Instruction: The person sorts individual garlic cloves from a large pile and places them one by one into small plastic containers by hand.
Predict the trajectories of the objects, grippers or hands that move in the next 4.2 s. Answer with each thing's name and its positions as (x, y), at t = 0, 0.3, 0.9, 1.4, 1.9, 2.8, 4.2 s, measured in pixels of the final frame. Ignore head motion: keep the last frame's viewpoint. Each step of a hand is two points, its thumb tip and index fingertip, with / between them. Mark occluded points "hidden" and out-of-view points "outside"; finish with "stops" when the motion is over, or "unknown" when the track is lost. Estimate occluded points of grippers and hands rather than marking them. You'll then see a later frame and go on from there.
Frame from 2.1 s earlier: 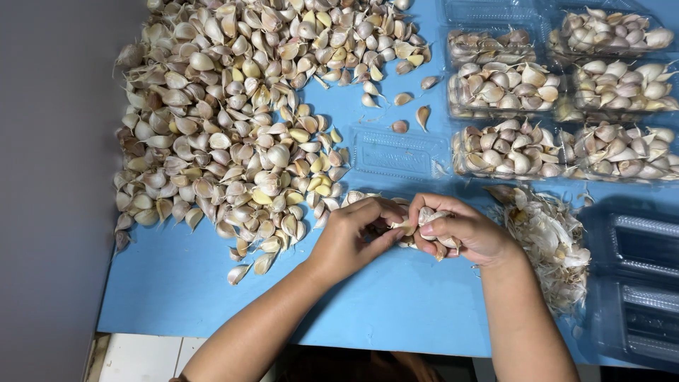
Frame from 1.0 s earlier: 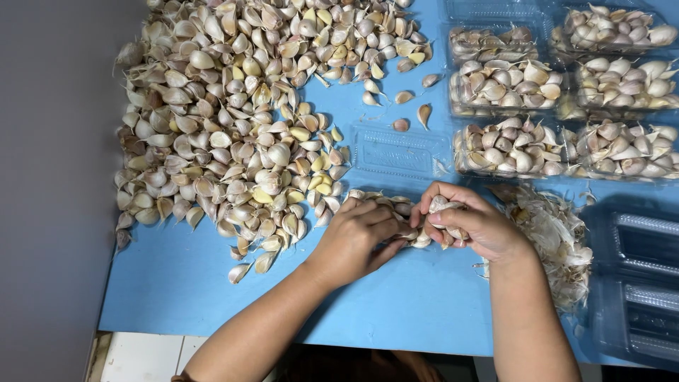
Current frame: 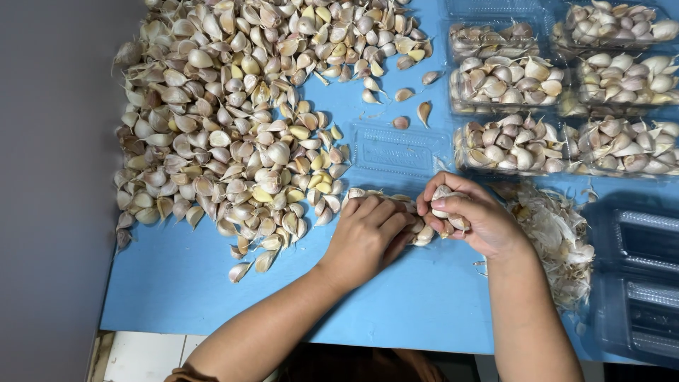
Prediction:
handful of garlic cloves: (449, 209) (453, 207) (463, 209) (466, 208) (460, 206) (452, 204) (431, 214)
left hand: (409, 234)/(403, 226) (421, 237)/(420, 235) (416, 230)/(415, 231) (417, 238)/(408, 238) (411, 227)/(408, 226) (365, 196)/(374, 180) (419, 228)/(419, 222)
right hand: (433, 203)/(424, 198) (435, 200)/(427, 196) (442, 211)/(438, 205) (446, 213)/(440, 207) (442, 215)/(445, 209) (440, 185)/(435, 183) (422, 189)/(423, 187)

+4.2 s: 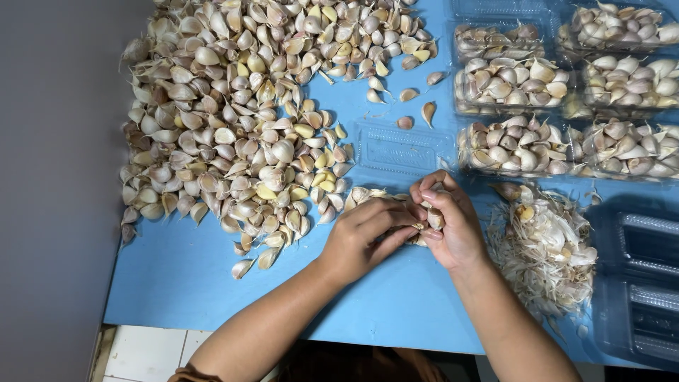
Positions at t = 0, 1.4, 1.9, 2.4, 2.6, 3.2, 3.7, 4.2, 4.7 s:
handful of garlic cloves: (434, 214) (434, 218) (434, 218) (436, 216) (434, 217) (425, 205) (410, 218) (422, 222) (400, 240)
pale garlic clove: hidden hidden hidden (413, 226) (409, 224) (384, 199) (369, 211) (361, 206) (367, 209)
left hand: (422, 228)/(422, 222) (424, 238)/(417, 237) (422, 237)/(419, 234) (417, 230)/(424, 214) (414, 230)/(417, 210) (396, 212)/(391, 191) (380, 227)/(381, 214) (376, 220)/(376, 207) (376, 221)/(378, 208)
right hand: (425, 189)/(426, 188) (428, 193)/(428, 190) (429, 191)/(429, 188) (431, 187)/(432, 183) (429, 188)/(431, 185) (407, 207)/(407, 194) (385, 218)/(375, 200) (407, 226)/(403, 217) (382, 239)/(379, 235)

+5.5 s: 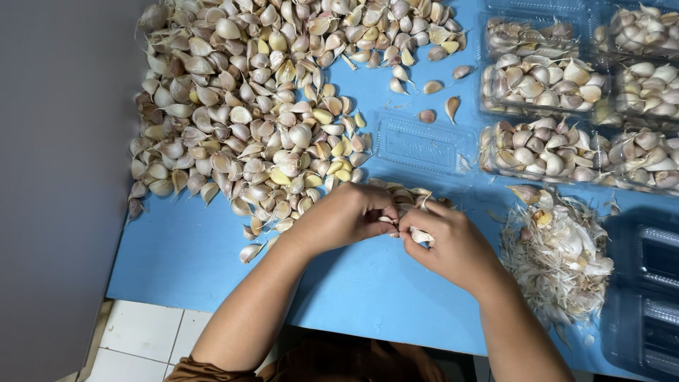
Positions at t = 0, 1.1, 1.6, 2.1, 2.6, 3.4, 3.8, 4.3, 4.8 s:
handful of garlic cloves: (421, 236) (445, 215) (443, 214) (448, 213) (452, 208) (442, 212) (451, 206) (454, 206) (463, 205)
left hand: (393, 230)/(392, 223) (384, 218)/(387, 210) (387, 224)/(386, 219) (402, 223)/(393, 221) (431, 230)/(431, 193) (416, 218)/(416, 215) (383, 221)/(379, 214) (384, 219)/(382, 210) (386, 219)/(388, 205)
right hand: (404, 227)/(406, 235) (423, 204)/(422, 206) (421, 206)/(420, 205) (452, 185)/(426, 189) (463, 178)/(428, 170) (453, 183)/(424, 184) (462, 177)/(433, 175) (466, 177)/(437, 173) (473, 173)/(443, 171)

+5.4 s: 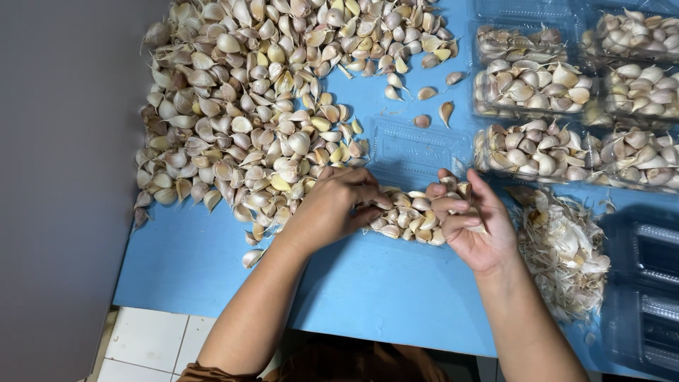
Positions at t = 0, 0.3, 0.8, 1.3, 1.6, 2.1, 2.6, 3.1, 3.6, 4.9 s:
handful of garlic cloves: (458, 199) (459, 200) (459, 198) (453, 202) (429, 220) (430, 237) (448, 214) (453, 210) (457, 209) (458, 197)
slender garlic clove: hidden hidden hidden hidden hidden (421, 222) (394, 186) hidden hidden hidden
left hand: (380, 217)/(386, 206) (382, 219)/(385, 209) (389, 211)/(390, 197) (398, 213)/(398, 194) (419, 224)/(420, 196) (427, 234)/(413, 223) (394, 192)/(392, 185) (389, 201)/(385, 196) (394, 206)/(396, 191) (403, 197)/(404, 192)
right hand: (472, 173)/(441, 170) (473, 173)/(443, 171) (473, 172)/(444, 174) (467, 174)/(433, 174) (433, 189)/(402, 197) (426, 199)/(396, 202) (452, 188)/(420, 183) (457, 187)/(429, 178) (462, 185)/(434, 175) (436, 198)/(433, 187)

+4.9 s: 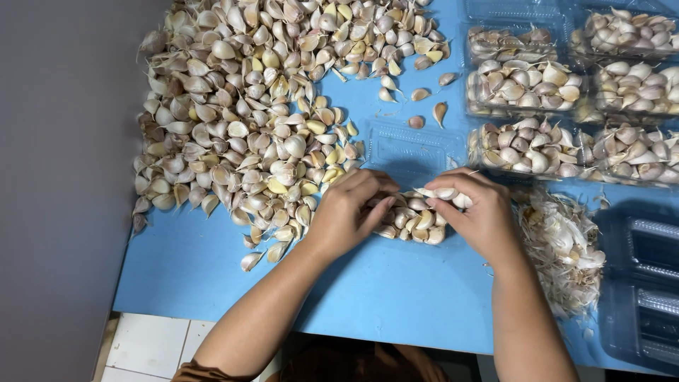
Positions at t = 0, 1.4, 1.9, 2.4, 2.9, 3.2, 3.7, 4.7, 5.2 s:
handful of garlic cloves: (452, 196) (454, 196) (452, 197) (454, 195) (450, 198) (449, 199) (456, 197) (465, 205) (460, 202)
left hand: (397, 197)/(398, 193) (407, 218)/(408, 202) (410, 221)/(408, 207) (398, 208)/(397, 198) (410, 221)/(412, 208) (409, 221)/(409, 211) (409, 220)/(407, 210) (371, 201)/(374, 193) (347, 170)/(357, 161)
right hand: (431, 198)/(427, 186) (442, 199)/(432, 187) (443, 199)/(430, 190) (442, 196)/(432, 183) (444, 202)/(433, 194) (444, 202)/(428, 194) (444, 198)/(434, 194) (453, 216)/(441, 200) (446, 186)/(438, 193)

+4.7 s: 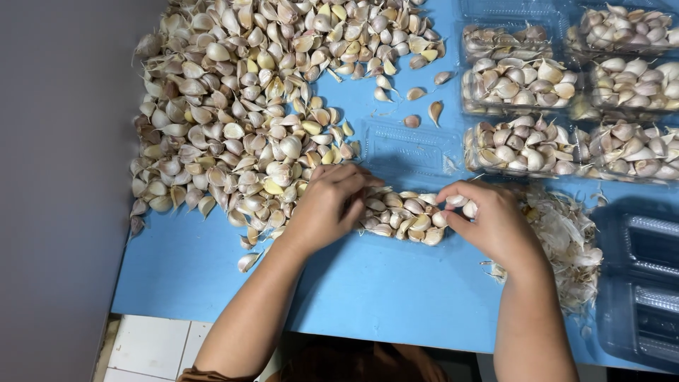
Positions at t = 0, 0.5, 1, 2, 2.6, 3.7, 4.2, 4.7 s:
clear plastic clamshell container of garlic: (401, 216) (401, 216) (401, 216) (401, 216) (403, 204) (446, 136) (525, 29) (511, 30)
handful of garlic cloves: (463, 205) (457, 202) (346, 165) hidden hidden hidden hidden hidden
left hand: (367, 202)/(371, 194) (343, 171)/(353, 162) (224, 146)/(247, 129) (242, 148)/(242, 138) (349, 187)/(342, 179) (383, 174)/(376, 115) (484, 35)/outside (470, 35)/outside
right hand: (450, 216)/(438, 200) (443, 186)/(435, 193) (342, 137)/(323, 138) (317, 166)/(301, 141) (444, 232)/(455, 203) (536, 161)/(524, 121) (605, 38)/(607, 19) (584, 38)/(592, 19)

